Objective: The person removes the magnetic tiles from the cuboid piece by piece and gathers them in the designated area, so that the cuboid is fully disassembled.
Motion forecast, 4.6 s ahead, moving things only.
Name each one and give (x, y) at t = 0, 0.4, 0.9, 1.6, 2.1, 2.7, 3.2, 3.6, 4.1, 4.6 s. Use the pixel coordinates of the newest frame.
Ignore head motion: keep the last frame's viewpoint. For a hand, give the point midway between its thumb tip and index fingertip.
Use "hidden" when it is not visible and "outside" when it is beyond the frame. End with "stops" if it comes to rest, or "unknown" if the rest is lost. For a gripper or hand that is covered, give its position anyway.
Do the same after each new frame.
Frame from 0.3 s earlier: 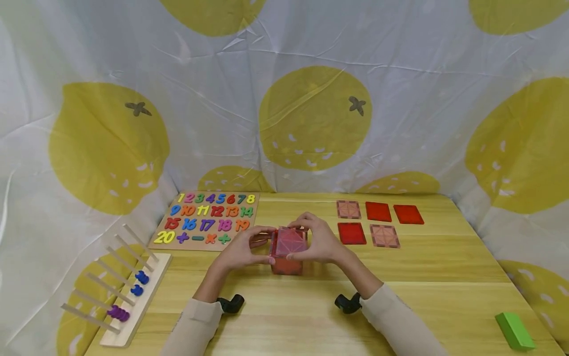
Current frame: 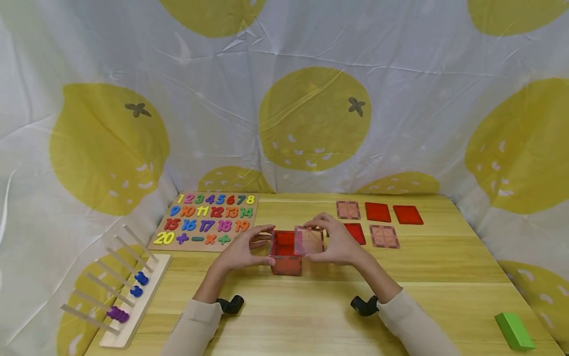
pink translucent square magnetic tile: (309, 241) (346, 234) (389, 233) (416, 236) (416, 239) stops
right hand: (298, 243) (336, 235) (381, 233) (406, 238) (408, 237) (381, 228) (338, 238) (314, 248) (297, 253) (287, 257)

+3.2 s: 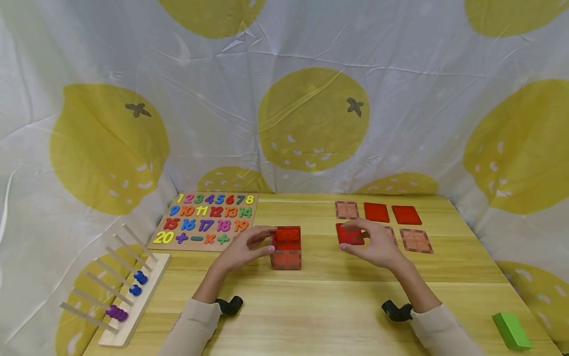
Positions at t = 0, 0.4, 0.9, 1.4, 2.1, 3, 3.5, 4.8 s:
pink translucent square magnetic tile: (286, 260) (286, 260) (286, 260) (285, 260) (283, 260) (286, 259) (293, 255) (348, 254)
right hand: (336, 238) (312, 247) (296, 253) (285, 257) (278, 260) (282, 259) (287, 253) (342, 249)

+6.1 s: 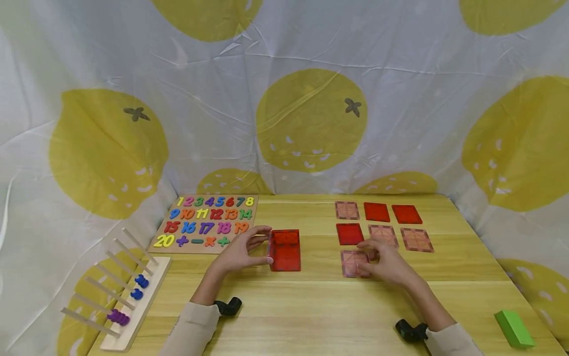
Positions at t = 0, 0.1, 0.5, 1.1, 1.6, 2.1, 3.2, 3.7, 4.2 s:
red square magnetic tile: (285, 237) (285, 237) (285, 239) (285, 241) (285, 241) (285, 241) (287, 239) (293, 231) (303, 230)
right hand: (352, 258) (352, 253) (342, 244) (312, 237) (293, 237) (286, 237) (286, 239) (291, 233) (301, 231)

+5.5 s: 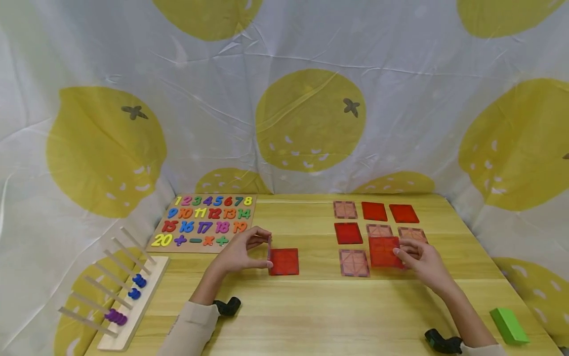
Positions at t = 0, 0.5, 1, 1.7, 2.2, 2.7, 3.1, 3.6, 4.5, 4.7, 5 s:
red square magnetic tile: (385, 251) (392, 263) stops
right hand: (391, 246) (395, 260) (392, 263) (374, 247) (333, 240) (299, 249) (285, 255) (277, 258) stops

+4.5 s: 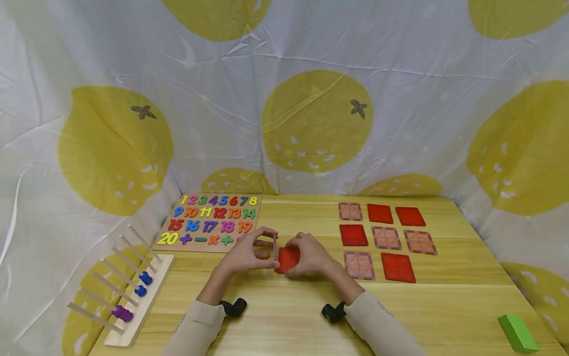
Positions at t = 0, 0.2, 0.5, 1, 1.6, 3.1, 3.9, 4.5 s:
red square magnetic tile: (288, 260) (289, 260) (292, 258) (297, 255) (324, 249) (435, 269) stops
pink translucent square magnetic tile: (276, 251) (275, 251) (276, 253) (276, 253) (277, 253) (277, 253) (282, 248) (325, 267)
left hand: (271, 250) (271, 250) (272, 250) (273, 250) (273, 251) (274, 251) (285, 246) (331, 271)
right hand: (279, 263) (280, 263) (281, 261) (284, 257) (313, 252) (423, 272) (418, 248) (407, 237)

